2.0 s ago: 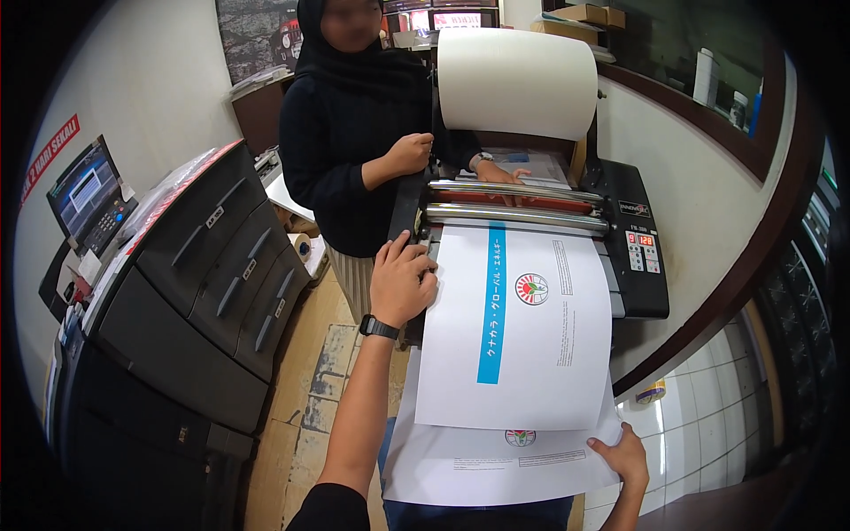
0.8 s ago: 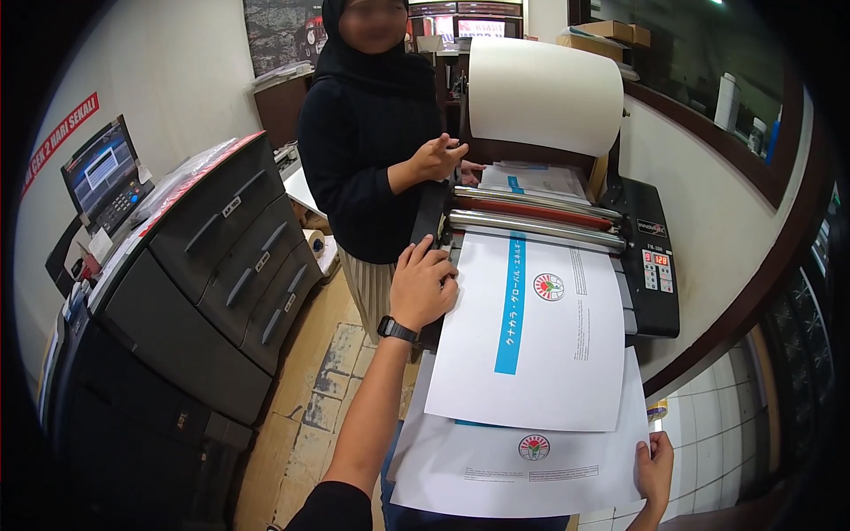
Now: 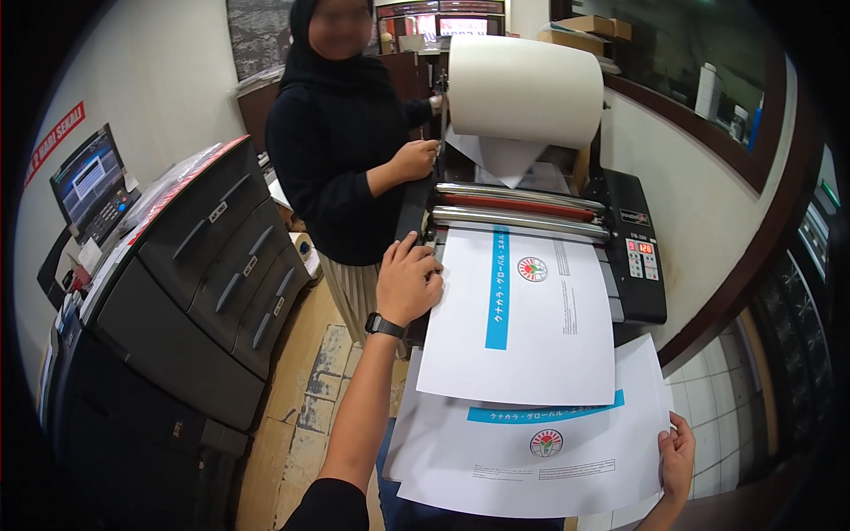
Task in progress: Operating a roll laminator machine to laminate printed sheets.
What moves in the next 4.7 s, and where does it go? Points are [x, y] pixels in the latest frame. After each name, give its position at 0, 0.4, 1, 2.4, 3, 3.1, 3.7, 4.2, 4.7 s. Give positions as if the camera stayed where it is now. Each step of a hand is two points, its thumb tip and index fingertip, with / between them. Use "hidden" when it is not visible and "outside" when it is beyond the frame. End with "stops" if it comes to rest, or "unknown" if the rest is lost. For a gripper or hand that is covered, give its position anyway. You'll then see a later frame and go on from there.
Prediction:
printed sheet with blue banner: [534, 442] [559, 442] [749, 387] [507, 447] [511, 388] [506, 384] [514, 358] [508, 344] [502, 328]
left hand: [430, 274]/[436, 269] [418, 268]/[425, 262] [423, 270]/[428, 263] [418, 269]/[425, 254] [442, 388]/[447, 392] [442, 372]/[447, 378] [441, 325]/[447, 328] [414, 279]/[408, 267] [436, 260]/[435, 257]
right hand: [662, 430]/[664, 414] [674, 444]/[676, 432] unknown

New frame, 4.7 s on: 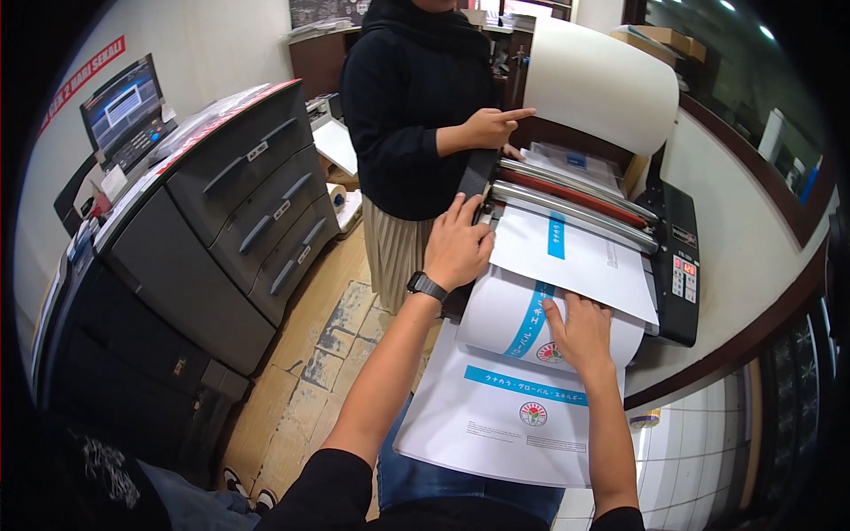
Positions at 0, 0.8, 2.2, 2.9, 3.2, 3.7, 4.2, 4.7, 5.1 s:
printed sheet with blue banner: [542, 319] [543, 318] [547, 311] [551, 311] [553, 309] [555, 305] stops
right hand: [547, 303]/[563, 294] [545, 313]/[559, 288] [549, 314]/[561, 290] [545, 302]/[560, 284] [544, 301]/[561, 283] [547, 295]/[562, 279] stops

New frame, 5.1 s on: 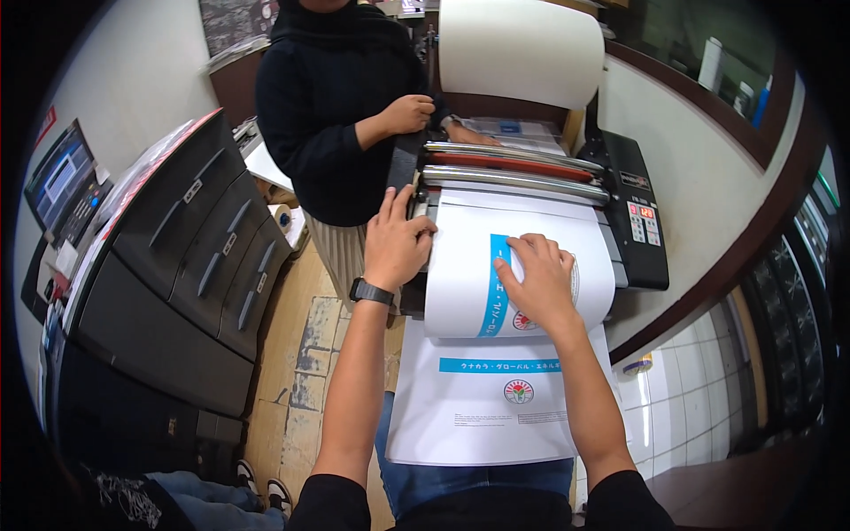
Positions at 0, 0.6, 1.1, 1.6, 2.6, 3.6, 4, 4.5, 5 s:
printed sheet with blue banner: [511, 274] [518, 269] [518, 264] [519, 260] [536, 262] stops
printed sheet with blue banner: [502, 394] [502, 394] [502, 394] [502, 394] [502, 394] [502, 394] [512, 425] stops

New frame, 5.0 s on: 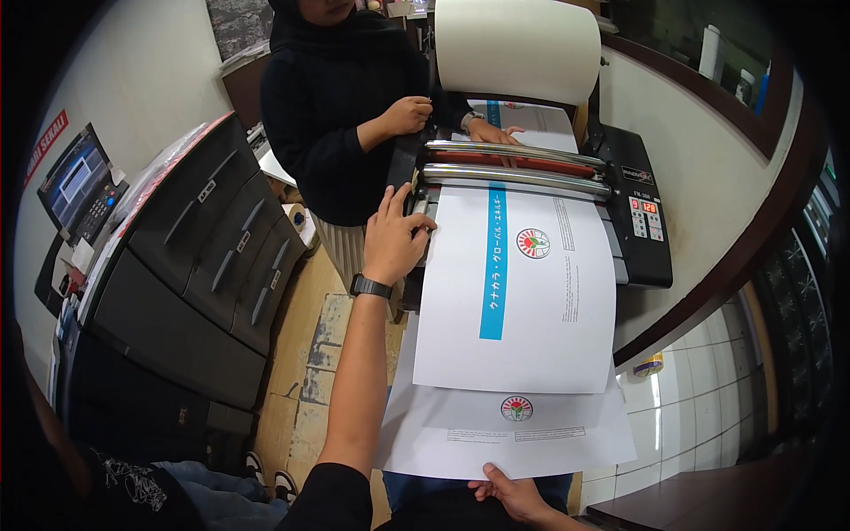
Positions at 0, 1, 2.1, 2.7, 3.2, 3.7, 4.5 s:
printed sheet with blue banner: [507, 419] [520, 411] [693, 370] [614, 399] [577, 406] [535, 378] [520, 365]
right hand: [486, 465]/[477, 465] [545, 449]/[534, 443] [753, 441]/[761, 407] [687, 424]/[683, 407] [670, 401]/[663, 380] [630, 341]/[620, 331] [611, 325]/[601, 320]

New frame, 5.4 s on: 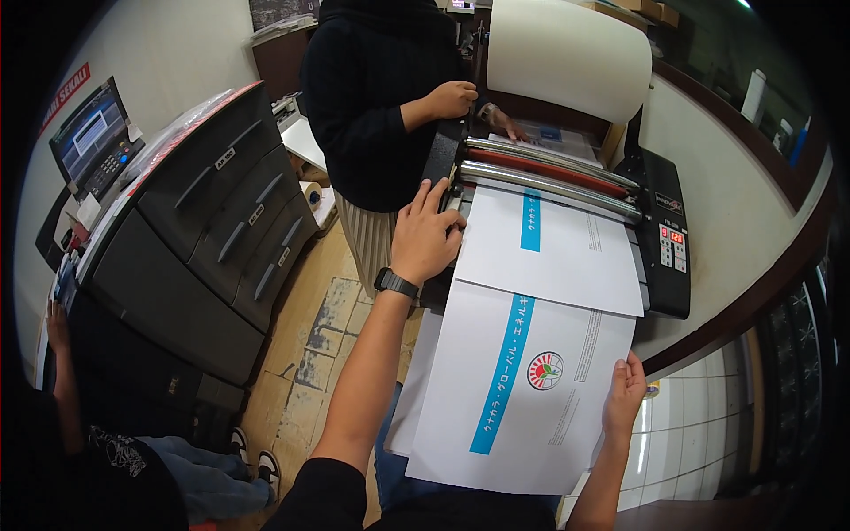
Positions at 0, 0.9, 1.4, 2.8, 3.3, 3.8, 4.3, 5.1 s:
printed sheet with blue banner: [526, 372] [529, 365] [532, 354] [533, 332] [533, 329] [535, 328] [540, 327] [543, 324]
right hand: [623, 359]/[619, 349] [533, 324]/[550, 293] [528, 316]/[552, 282] [532, 288]/[557, 255] [530, 289]/[554, 256] [534, 282]/[554, 256] [537, 277]/[555, 255] [539, 276]/[557, 253]

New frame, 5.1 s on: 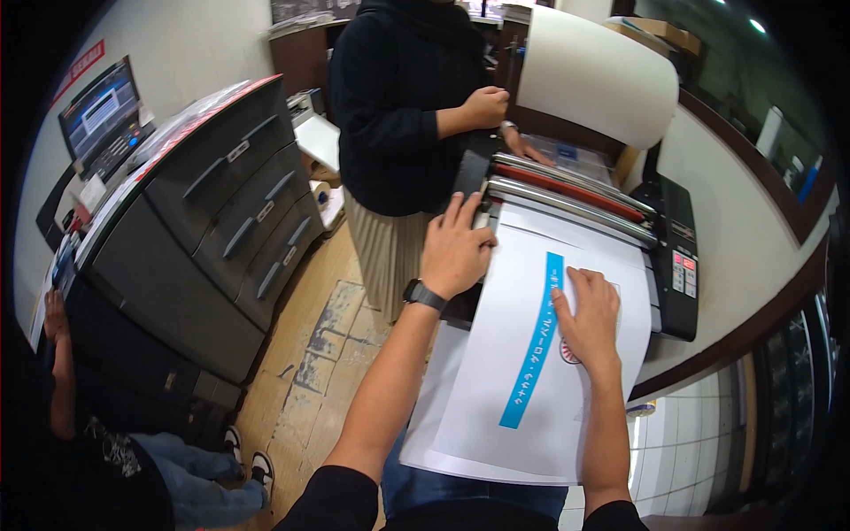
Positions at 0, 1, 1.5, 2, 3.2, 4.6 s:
printed sheet with blue banner: [552, 340] [550, 341] [550, 336] hidden [560, 298] [560, 298]
printed sheet with blue banner: [432, 396] [432, 396] [432, 396] [432, 396] [526, 425] [527, 442]

